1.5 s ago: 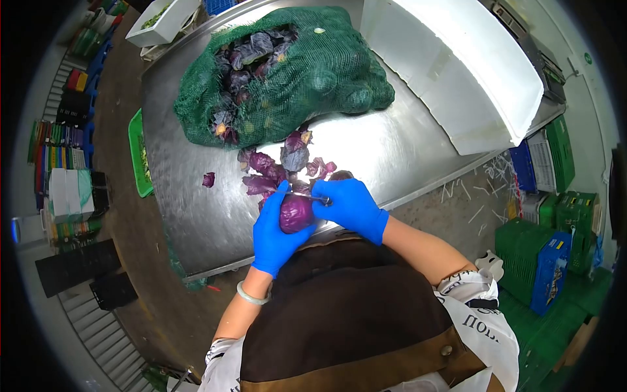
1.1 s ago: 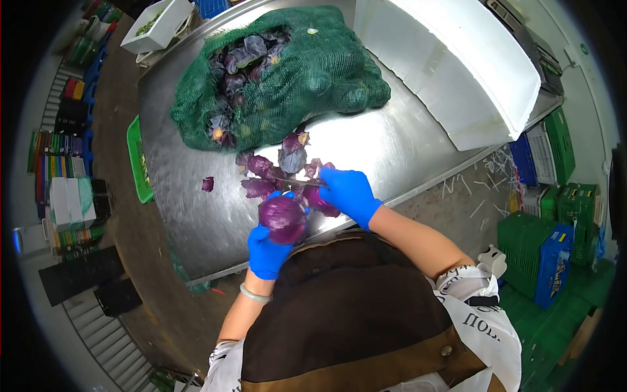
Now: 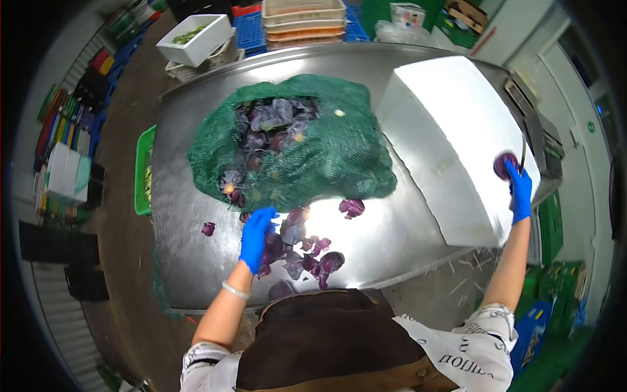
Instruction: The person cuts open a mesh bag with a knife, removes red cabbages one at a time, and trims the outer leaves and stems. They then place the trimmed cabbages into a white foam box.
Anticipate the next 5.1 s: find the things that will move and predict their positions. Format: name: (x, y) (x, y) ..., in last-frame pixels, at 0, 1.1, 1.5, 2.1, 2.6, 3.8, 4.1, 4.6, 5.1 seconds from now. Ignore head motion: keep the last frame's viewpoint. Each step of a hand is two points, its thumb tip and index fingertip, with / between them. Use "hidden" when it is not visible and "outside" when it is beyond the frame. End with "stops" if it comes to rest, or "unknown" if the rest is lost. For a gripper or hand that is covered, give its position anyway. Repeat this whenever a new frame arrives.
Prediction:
knife: (523, 157) (338, 226) (324, 231) (302, 239) (283, 245) hidden hidden (275, 255) (286, 246)
green mesh bag: (294, 142) (284, 151) (280, 151) (282, 157) (275, 171) stops
red cabbage: hidden (253, 187) (254, 192) (237, 253) (269, 276) (282, 266) (268, 264) (275, 268) (274, 272)
left hand: (268, 215)/(274, 210) (298, 242)/(297, 241) (257, 203)/(243, 186) (240, 261)/(229, 238) (281, 285)/(262, 260) (294, 277)/(270, 255) (278, 277)/(263, 248) (290, 275)/(263, 255) (285, 281)/(265, 258)
right hand: (508, 162)/(508, 168) (350, 234)/(348, 231) (342, 238)/(340, 230) (281, 239)/(270, 231) (301, 259)/(291, 247) (301, 269)/(302, 266) (321, 280)/(326, 278) (287, 270)/(284, 258) (288, 253)/(288, 245)

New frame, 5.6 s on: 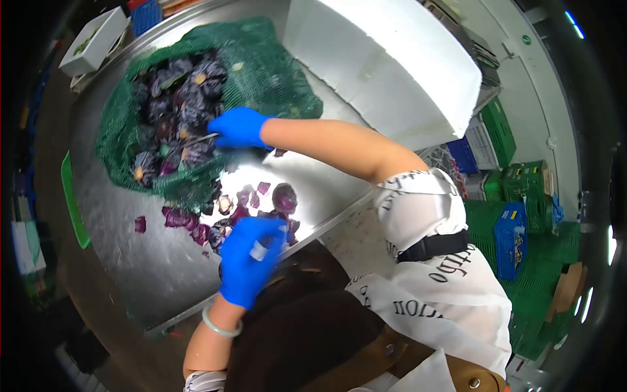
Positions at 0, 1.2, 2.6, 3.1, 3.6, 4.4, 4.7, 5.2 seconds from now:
knife: (203, 138) (170, 60) hidden (231, 195) (207, 215) (222, 216) (206, 227) (222, 200)
red cabbage: (221, 236) (221, 236) (221, 236) (229, 223) (214, 228) (212, 233) (218, 236) (224, 242)
left hand: (276, 239)/(278, 226) (389, 266)/(396, 235) (249, 262)/(247, 252) (245, 230)/(211, 213) (235, 231)/(202, 220) (225, 235)/(195, 228) (238, 235)/(200, 225) (240, 245)/(205, 230)
right hand: (219, 146)/(215, 134) (188, 67)/(186, 60) (248, 230)/(236, 220) (237, 215)/(232, 206) (228, 222)/(216, 211) (229, 226)/(220, 214) (221, 231)/(209, 223) (233, 206)/(234, 198)

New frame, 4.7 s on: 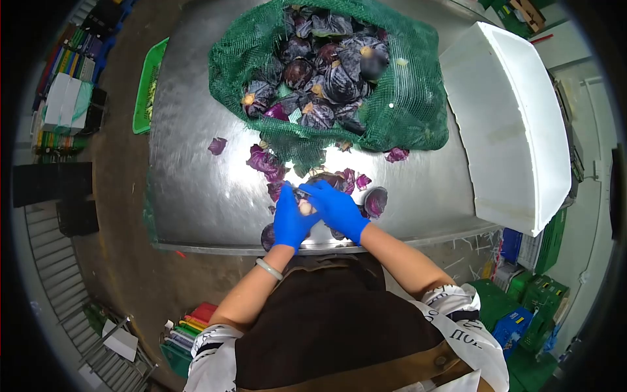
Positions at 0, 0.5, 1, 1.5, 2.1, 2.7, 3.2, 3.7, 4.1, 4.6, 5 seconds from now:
knife: (298, 190) (320, 171) (327, 196) (332, 186) (352, 169) (337, 201) (354, 183) (367, 190) (337, 186) (339, 206) (329, 211)
red cabbage: (305, 204) (306, 212) (322, 217) (330, 204) (324, 208) (309, 204) (303, 200) (311, 213) (308, 197) (313, 214) (316, 223)
left hand: (321, 212)/(288, 182) (318, 223)/(293, 191) (329, 235)/(312, 198) (342, 219)/(314, 189) (333, 230)/(306, 188) (326, 225)/(291, 190) (319, 225)/(276, 186) (298, 207)/(297, 192) (278, 190)/(316, 187) (323, 233)/(301, 189) (327, 241)/(310, 198)
right hand: (311, 202)/(303, 188) (328, 182)/(332, 175) (335, 217)/(333, 202) (341, 200)/(339, 193) (352, 197)/(358, 185) (331, 216)/(338, 197) (342, 207)/(338, 189) (356, 190)/(362, 184) (319, 223)/(327, 186) (335, 219)/(341, 205) (338, 223)/(342, 213)

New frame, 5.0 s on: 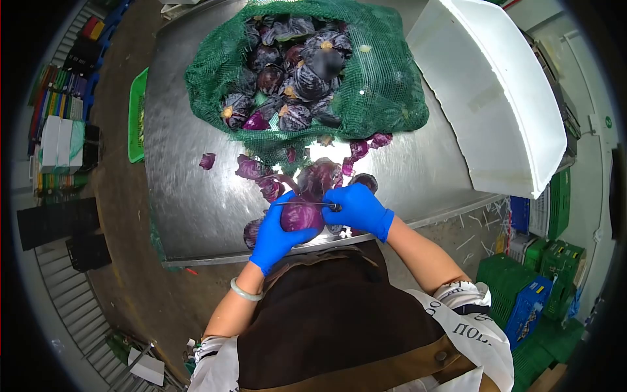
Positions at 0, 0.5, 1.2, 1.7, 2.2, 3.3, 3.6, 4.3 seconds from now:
knife: (313, 204) (313, 207) (336, 157) (323, 173) (330, 165) (387, 149) (563, 142) (487, 125)
red cabbage: (302, 217) (302, 219) (302, 211) (274, 190) (297, 198) (355, 180) (546, 121) hidden
red cabbage: (310, 82) (310, 82) (310, 82) (310, 82) (310, 82) (310, 82) (310, 82) (293, 120)
left hand: (315, 232)/(294, 194) (312, 231)/(295, 196) (310, 243)/(284, 172) (252, 189)/(292, 180) (311, 217)/(287, 177) (314, 194)/(333, 178) (285, 136)/(287, 128) (305, 131)/(287, 99)
right hand: (324, 214)/(328, 204) (323, 218)/(331, 208) (318, 190)/(318, 174) (314, 203)/(316, 165) (318, 190)/(322, 182) (382, 174)/(373, 169) (557, 133)/(550, 137) (484, 132)/(487, 115)

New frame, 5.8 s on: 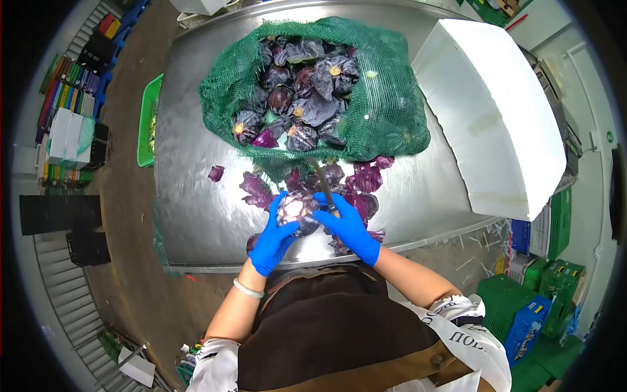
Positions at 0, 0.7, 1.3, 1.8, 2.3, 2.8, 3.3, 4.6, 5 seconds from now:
knife: (324, 186) (320, 187) (317, 188) (309, 210) (326, 185) (302, 192) (323, 190) (322, 185) (302, 193)
red cabbage: (298, 213) (300, 243) (291, 214) (297, 227) (297, 218) (297, 232) (280, 220) (301, 224) (287, 210)
left hand: (298, 227)/(287, 195) (311, 257)/(299, 227) (298, 227)/(283, 195) (311, 244)/(289, 209) (292, 226)/(275, 194) (314, 245)/(287, 214) (292, 233)/(265, 204) (312, 244)/(286, 205) (309, 222)/(272, 192)
right hand: (316, 216)/(316, 201) (316, 233)/(309, 223) (310, 217)/(314, 207) (311, 214)/(312, 206) (314, 216)/(317, 210) (316, 208)/(313, 196) (311, 215)/(314, 196) (315, 196)/(319, 188) (302, 218)/(310, 191)

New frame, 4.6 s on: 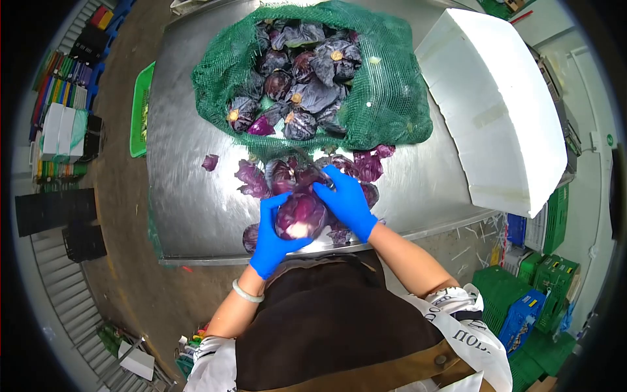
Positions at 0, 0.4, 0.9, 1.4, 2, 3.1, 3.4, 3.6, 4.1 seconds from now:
knife: (322, 175) (302, 185) (326, 172) (312, 179) (312, 181) (552, 175) (533, 153) (533, 146) (319, 218)
red cabbage: (301, 217) (287, 201) (278, 196) (289, 204) (288, 192) (533, 157) hidden hidden hidden
red cabbage: (300, 124) (300, 124) (300, 124) (300, 124) (300, 124) (300, 124) (300, 119) (298, 123) (301, 206)
left hand: (313, 238)/(285, 197) (308, 215)/(270, 184) (259, 203)/(271, 183) (289, 211)/(276, 182) (256, 187)/(280, 177) (308, 140)/(304, 127) (314, 127)/(291, 115) (310, 128)/(286, 112) (311, 228)/(300, 182)
right hand: (315, 188)/(319, 179) (302, 211)/(310, 182) (323, 195)/(328, 175) (313, 198)/(317, 191) (299, 218)/(303, 170) (540, 173)/(537, 175) (528, 166)/(530, 171) (531, 160)/(530, 160) (352, 219)/(330, 197)

